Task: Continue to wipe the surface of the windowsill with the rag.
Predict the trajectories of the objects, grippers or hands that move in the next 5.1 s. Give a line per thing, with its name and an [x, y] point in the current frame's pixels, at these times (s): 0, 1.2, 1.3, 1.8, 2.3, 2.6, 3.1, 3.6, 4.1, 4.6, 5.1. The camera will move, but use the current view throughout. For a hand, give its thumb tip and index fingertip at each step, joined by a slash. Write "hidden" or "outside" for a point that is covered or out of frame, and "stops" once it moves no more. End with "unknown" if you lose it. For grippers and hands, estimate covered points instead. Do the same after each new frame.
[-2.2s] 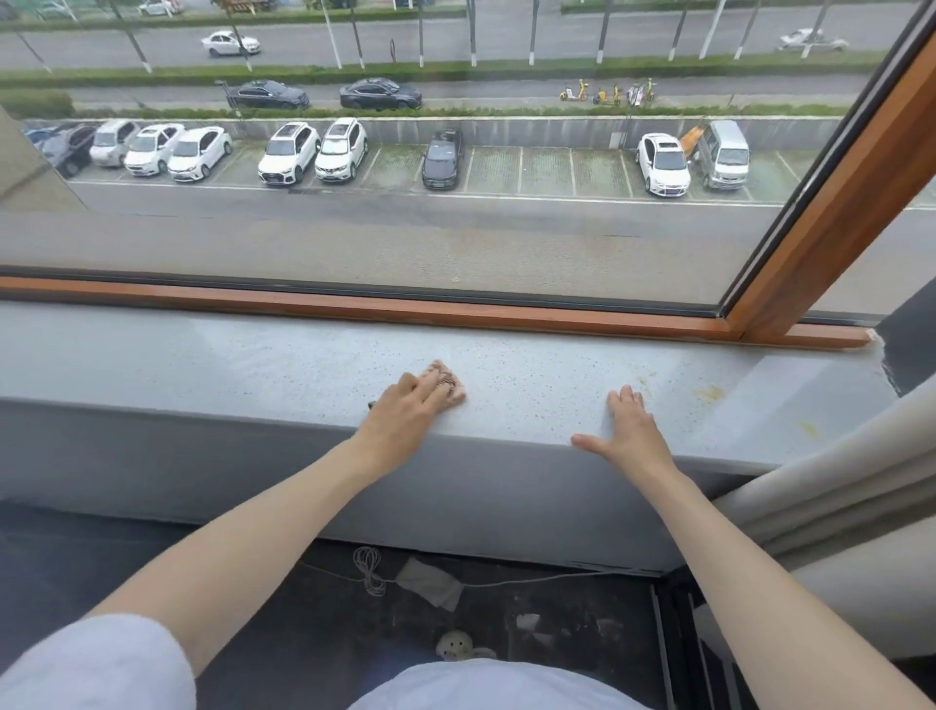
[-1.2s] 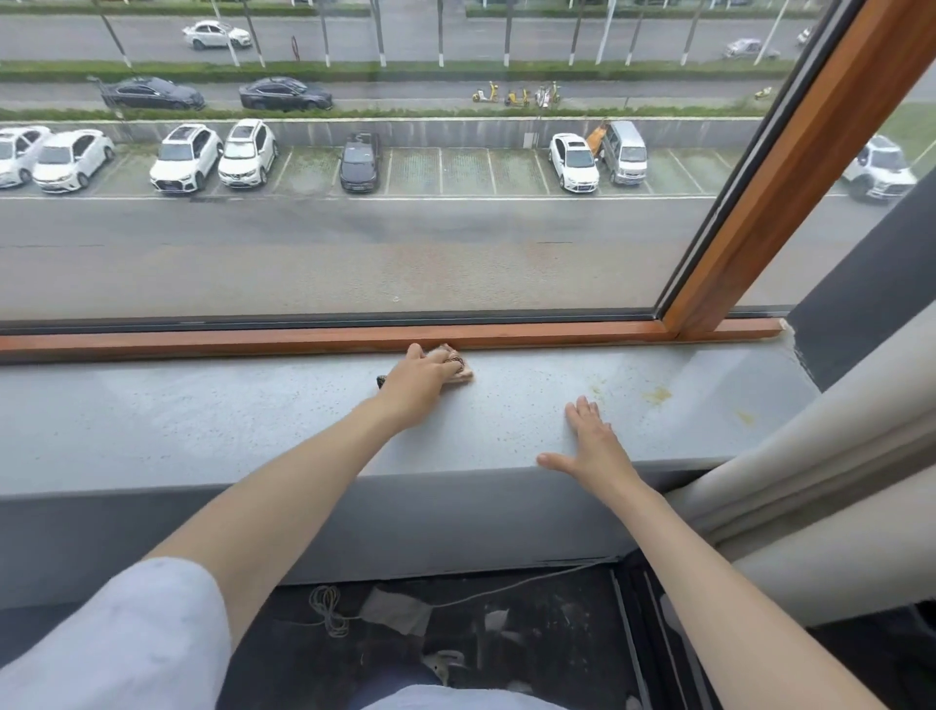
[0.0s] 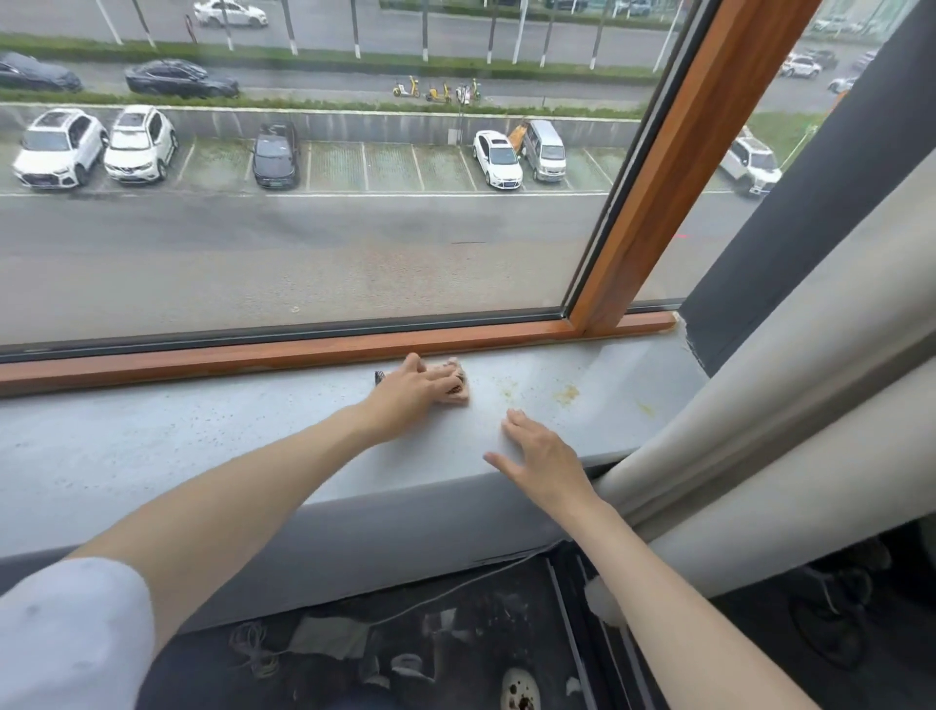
tan mesh rag with dark trim: [450, 384] [480, 387] [483, 360] [482, 344] [495, 354] [501, 349] [501, 361] [501, 369] [503, 406] [522, 449] [514, 453]
left hand: [420, 389]/[456, 386] [446, 425]/[478, 403] [466, 383]/[488, 362] [474, 355]/[487, 345] [486, 361]/[493, 355] [493, 359]/[502, 356] [492, 370]/[503, 364] [490, 377]/[510, 370] [504, 412]/[512, 400] [497, 474]/[523, 449] [486, 497]/[519, 458]
right hand: [486, 449]/[503, 415] [536, 436]/[548, 353] [537, 430]/[550, 348] [529, 419]/[541, 341] [539, 424]/[550, 345] [540, 425]/[551, 345] [542, 438]/[553, 357] [548, 443]/[557, 362] [545, 449]/[555, 369] [546, 451]/[559, 381] [551, 454]/[562, 383]

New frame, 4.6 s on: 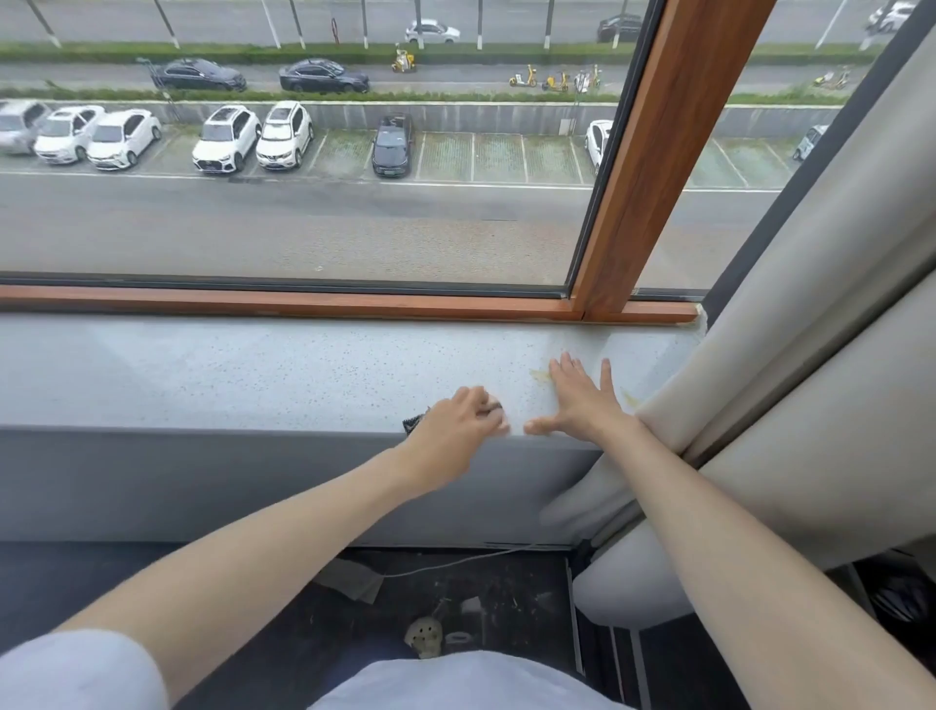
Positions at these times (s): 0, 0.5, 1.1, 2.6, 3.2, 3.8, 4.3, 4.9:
tan mesh rag with dark trim: [490, 416] [480, 419] [456, 349] [524, 351] [544, 324] [590, 316] [585, 319] [568, 345]
left hand: [457, 436]/[492, 417] [442, 457]/[485, 425] [452, 362]/[468, 350] [501, 354]/[514, 367] [531, 334]/[550, 344] [584, 325]/[599, 335] [574, 324]/[594, 334] [554, 352]/[566, 369]
right hand: [522, 425]/[556, 355] [526, 428]/[559, 357] [528, 431]/[560, 358] [518, 422]/[573, 337] [554, 397]/[602, 336] [559, 394]/[624, 340] [559, 392]/[624, 336] [560, 402]/[625, 344]

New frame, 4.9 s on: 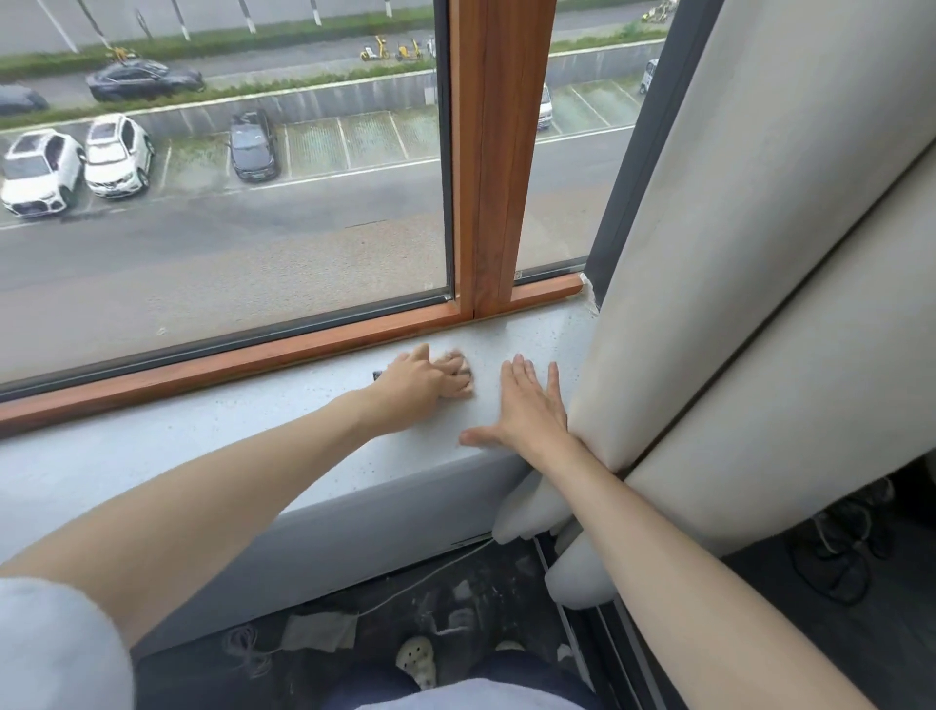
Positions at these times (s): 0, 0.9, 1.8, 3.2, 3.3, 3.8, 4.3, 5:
tan mesh rag with dark trim: [453, 372] [449, 400] [440, 384] [462, 360] [459, 369] [438, 383] [417, 375] [440, 377]
left hand: [440, 384]/[458, 395] [422, 407]/[457, 413] [416, 417]/[444, 405] [442, 350]/[444, 363] [437, 355]/[439, 369] [424, 372]/[423, 384] [396, 364]/[396, 378] [428, 361]/[420, 375]
right hand: [458, 437]/[509, 354] [456, 430]/[509, 350] [461, 422]/[511, 345] [452, 409]/[505, 334] [449, 408]/[502, 333] [450, 407]/[504, 329] stops

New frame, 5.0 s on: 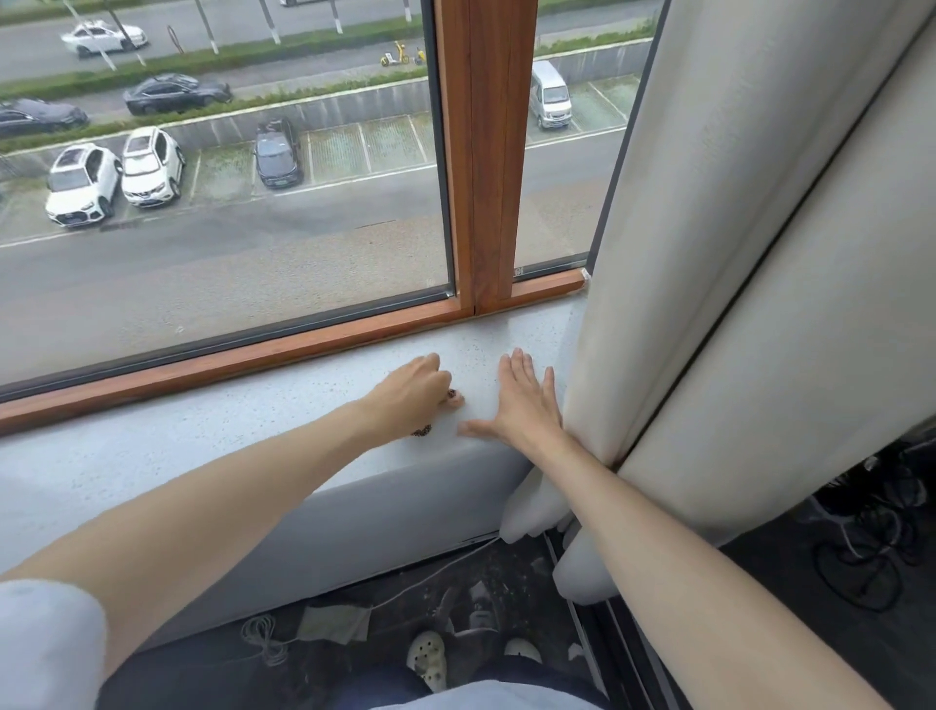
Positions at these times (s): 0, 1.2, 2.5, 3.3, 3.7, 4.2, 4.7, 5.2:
tan mesh rag with dark trim: [448, 401] [448, 414] [443, 404] [422, 395] [440, 430] [470, 443] [421, 416] [427, 411]
left hand: [437, 386]/[429, 399] [443, 396]/[437, 397] [455, 384]/[448, 382] [432, 373]/[417, 377] [435, 425]/[438, 427] [457, 459]/[475, 447] [408, 392]/[426, 385] [420, 400]/[435, 391]
right hand: [454, 426]/[509, 348] [456, 425]/[509, 348] [455, 428]/[509, 350] [462, 430]/[513, 353] [481, 403]/[532, 350] [512, 402]/[544, 359] [485, 386]/[468, 360] [464, 407]/[437, 378]

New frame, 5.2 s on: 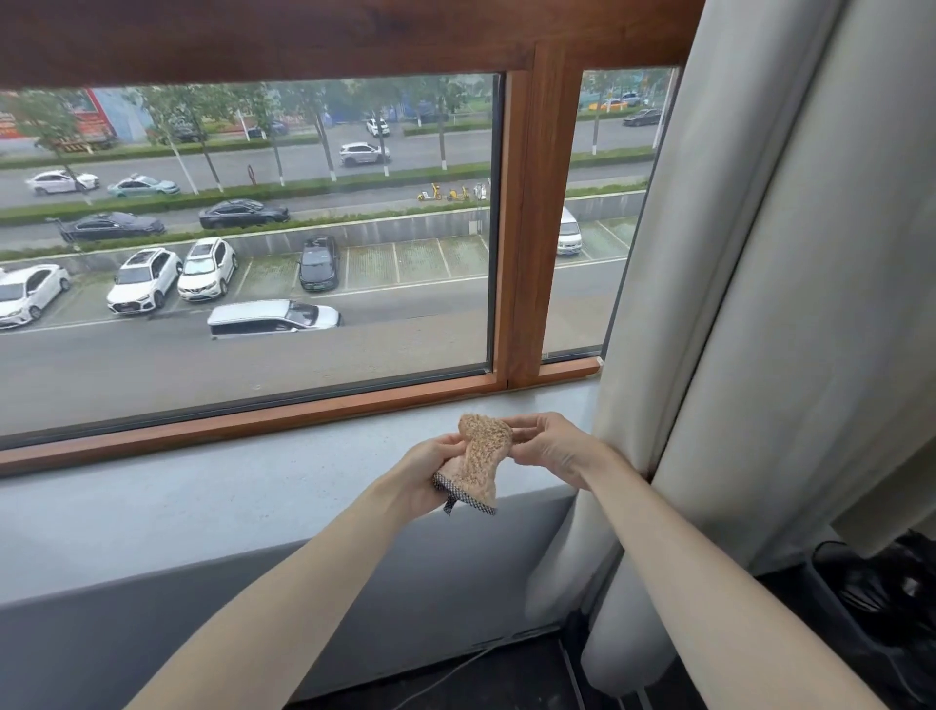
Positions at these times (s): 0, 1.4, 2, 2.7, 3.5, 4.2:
tan mesh rag with dark trim: [475, 463] [425, 431] [384, 408] [360, 399] [342, 398] [355, 396]
left hand: [470, 452]/[483, 445] [423, 393]/[421, 390] [350, 377]/[350, 371] [306, 370]/[320, 367] [203, 367]/[214, 347] [258, 406]/[261, 383]
right hand: [508, 461]/[485, 434] [434, 391]/[444, 400] [419, 380]/[440, 374] [408, 376]/[413, 383] [452, 346]/[448, 335] [437, 322]/[438, 337]

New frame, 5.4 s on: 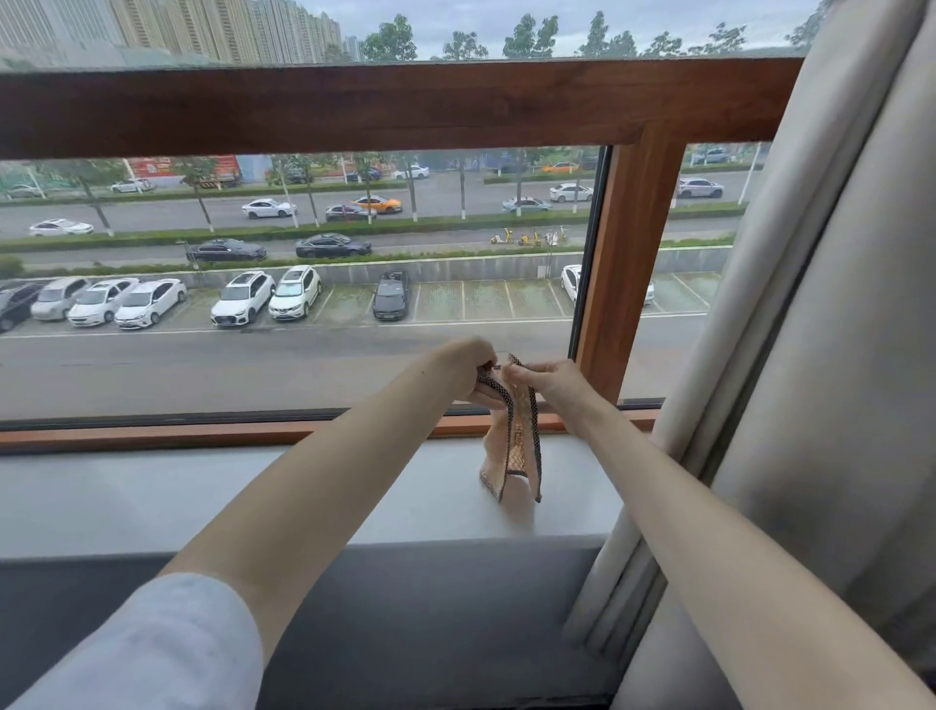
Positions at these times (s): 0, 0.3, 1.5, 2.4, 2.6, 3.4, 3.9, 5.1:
tan mesh rag with dark trim: [510, 432] [526, 429] [548, 400] [550, 452] [550, 440] [569, 452] [565, 468] [680, 493]
left hand: [494, 364]/[502, 392] [498, 318]/[494, 379] [512, 335]/[515, 343] [506, 434]/[512, 411] [514, 425]/[520, 395] [597, 453]/[573, 426] [563, 475]/[557, 467] [679, 494]/[700, 489]
right hand: [505, 366]/[500, 375] [508, 397]/[504, 385] [592, 350]/[567, 374] [581, 444]/[582, 411] [573, 442]/[577, 405] [587, 402]/[576, 427] [677, 479]/[671, 462] [718, 540]/[759, 519]

